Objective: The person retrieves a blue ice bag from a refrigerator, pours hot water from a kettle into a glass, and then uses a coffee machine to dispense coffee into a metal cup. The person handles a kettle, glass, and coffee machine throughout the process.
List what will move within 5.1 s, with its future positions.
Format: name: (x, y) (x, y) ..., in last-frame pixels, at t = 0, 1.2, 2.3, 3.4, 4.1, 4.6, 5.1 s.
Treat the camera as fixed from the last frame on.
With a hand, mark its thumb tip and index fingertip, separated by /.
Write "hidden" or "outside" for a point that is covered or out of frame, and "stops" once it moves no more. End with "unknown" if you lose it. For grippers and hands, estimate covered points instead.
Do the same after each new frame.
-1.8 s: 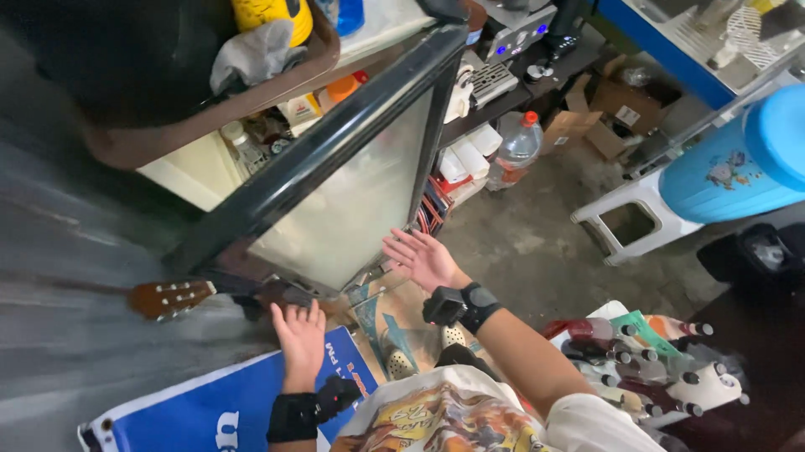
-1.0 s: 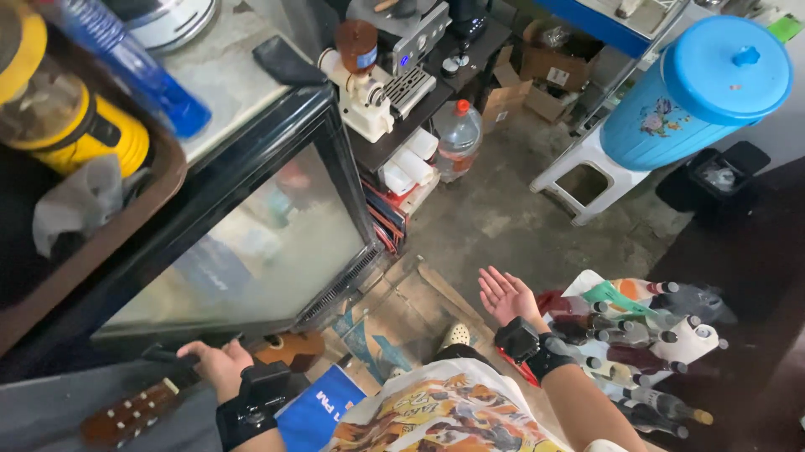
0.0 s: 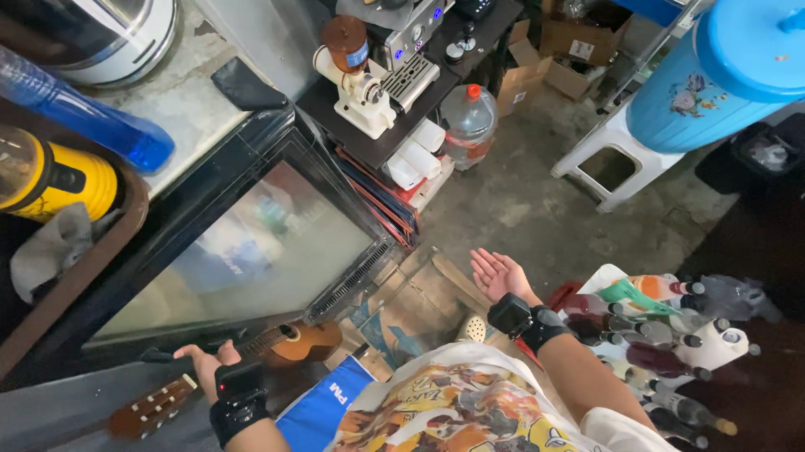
black-framed glass fridge door: (233, 257) (245, 243) hidden hidden hidden hidden hidden
black gooseneck kettle: (474, 6) (474, 6) (474, 6) (474, 6) outside outside outside
left hand: (178, 348)/(196, 338) (344, 223)/(360, 214) (587, 20)/(591, 26) (474, 45)/(479, 44) (462, 30)/(467, 23) (460, 9)/(473, 7) outside
right hand: (495, 255)/(479, 249) (582, 231)/(569, 222) (800, 87)/(794, 81) outside outside outside outside

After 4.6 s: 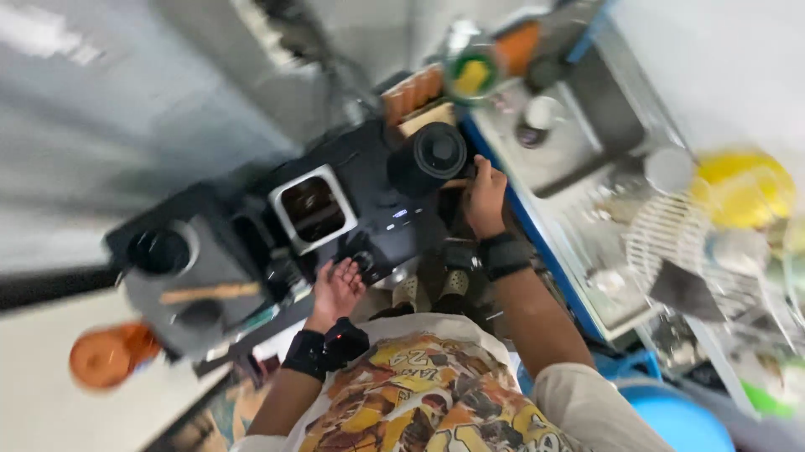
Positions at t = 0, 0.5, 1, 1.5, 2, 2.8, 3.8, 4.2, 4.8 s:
black gooseneck kettle: (428, 157) (658, 333) outside (654, 419) (644, 304) (645, 291) (646, 301) (660, 317) (662, 323)
clear drinking glass: (619, 207) (619, 207) (619, 207) (613, 200) (599, 177) (601, 184) (605, 188) (583, 163) (585, 163)
left hand: (334, 260)/(352, 260) (484, 205)/(489, 212) (597, 226)/(607, 187) (614, 217)/(623, 184) (598, 205)/(618, 154) (599, 219)/(618, 163) (608, 222)/(618, 167) (587, 186)/(592, 143) (590, 187)/(594, 143)
right hand: (484, 159)/(479, 182) (739, 389)/(714, 410) outside outside (703, 344)/(683, 355) (692, 322)/(678, 339) (706, 341)/(691, 364) (719, 363)/(703, 384) (720, 371)/(703, 389)

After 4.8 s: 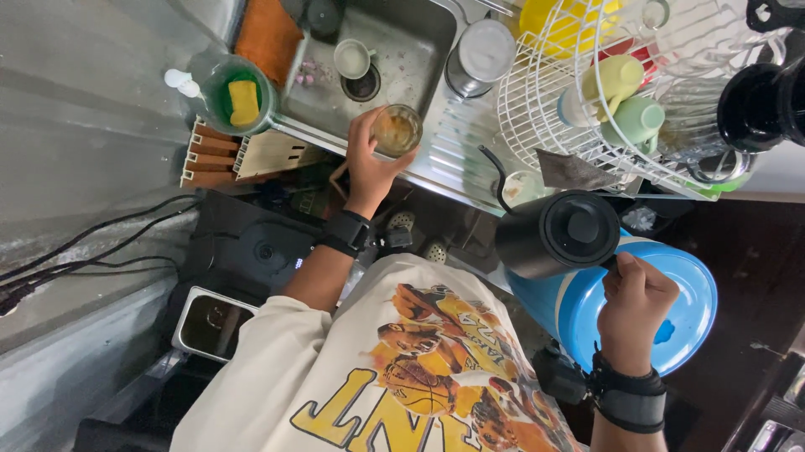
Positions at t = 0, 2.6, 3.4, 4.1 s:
black gooseneck kettle: (558, 235) (525, 193) (552, 212) (534, 196)
clear drinking glass: (396, 131) (326, 226) (354, 80) (330, 100)
left hand: (418, 149)/(387, 108) (359, 226)/(310, 214) (360, 61)/(347, 93) (353, 109)/(322, 84)
right hand: (624, 258)/(616, 288) (596, 192)/(575, 177) (623, 234)/(613, 267) (601, 210)/(598, 243)

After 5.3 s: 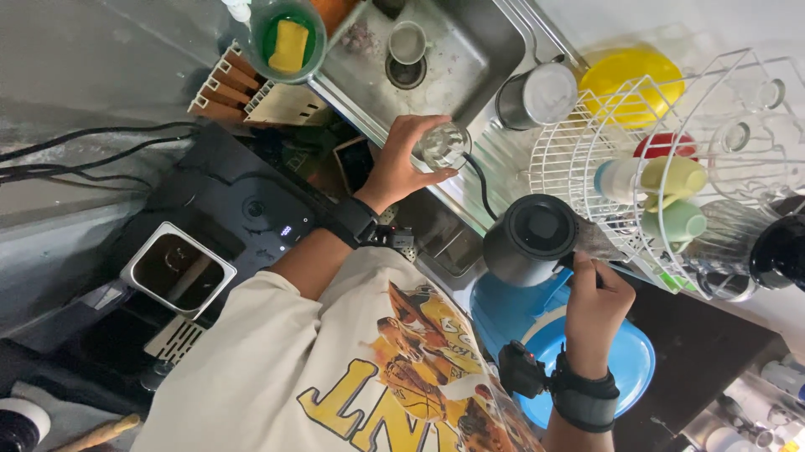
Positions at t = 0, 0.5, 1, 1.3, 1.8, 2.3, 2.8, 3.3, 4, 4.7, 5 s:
black gooseneck kettle: (531, 240) (541, 254) (575, 310) (575, 323) (573, 309) (577, 322) (573, 330) (458, 293) (268, 279) (212, 250) (224, 250)
clear drinking glass: (441, 147) (464, 152) (482, 157) (442, 103) (399, 68) (490, 166) (498, 178) stops
left hand: (452, 172)/(446, 119) (477, 179)/(468, 128) (486, 176)/(487, 138) (434, 95)/(431, 94) (385, 57)/(391, 68) (494, 188)/(492, 150) (487, 197)/(485, 152) (357, 284)/(351, 263) (230, 393)/(234, 375) (203, 437)/(204, 428) outside/(178, 444)
right hand: (582, 255)/(573, 276) (595, 289)/(585, 312) (628, 359)/(608, 375) (623, 375)/(603, 377) (627, 353)/(601, 368) (629, 369)/(606, 387) (627, 374)/(610, 392) (526, 284)/(522, 300) (317, 252)/(329, 267) (237, 229)/(256, 238) (257, 228)/(274, 233)

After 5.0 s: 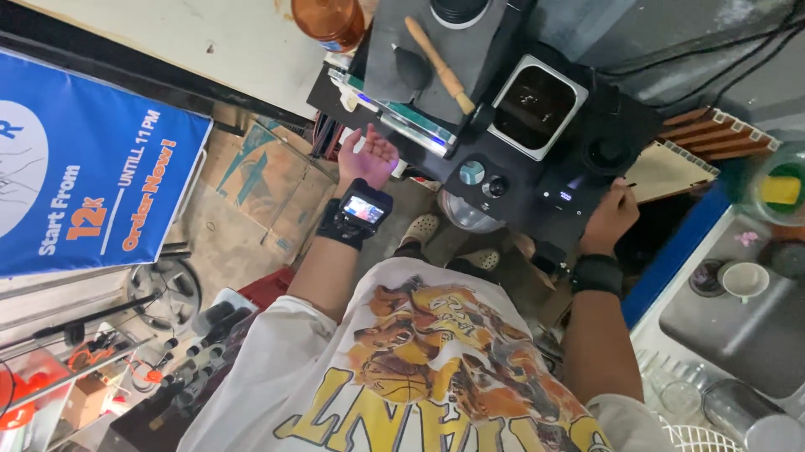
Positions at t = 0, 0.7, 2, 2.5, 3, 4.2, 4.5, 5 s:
left hand: (359, 129)/(369, 126) (359, 133)/(368, 132) (371, 160)/(377, 160) (320, 179)/(325, 182) (304, 191)/(309, 191) (298, 188)/(304, 187) stops
right hand: (619, 183)/(605, 195) (611, 193)/(598, 203) (498, 128)/(510, 109) (465, 136)/(474, 111) (470, 133)/(477, 119) (467, 132)/(473, 120) (468, 133)/(473, 120) (462, 129)/(471, 106)

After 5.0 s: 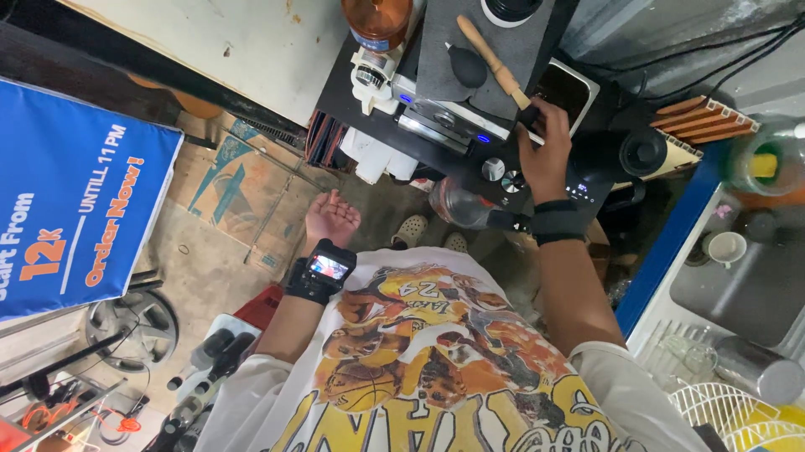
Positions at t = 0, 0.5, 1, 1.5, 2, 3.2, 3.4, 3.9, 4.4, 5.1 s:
left hand: (327, 194)/(332, 194) (324, 192)/(332, 192) (334, 190)/(339, 191) (421, 191)/(424, 195) (522, 347)/(522, 351) (547, 378)/(545, 381) (550, 368)/(548, 371) (546, 346)/(543, 349) (549, 345)/(548, 349) (556, 320)/(555, 325)
right hand: (520, 126)/(533, 102) (531, 133)/(509, 138) (462, 148)/(470, 154) (513, 226)/(514, 222) outside outside outside outside outside outside

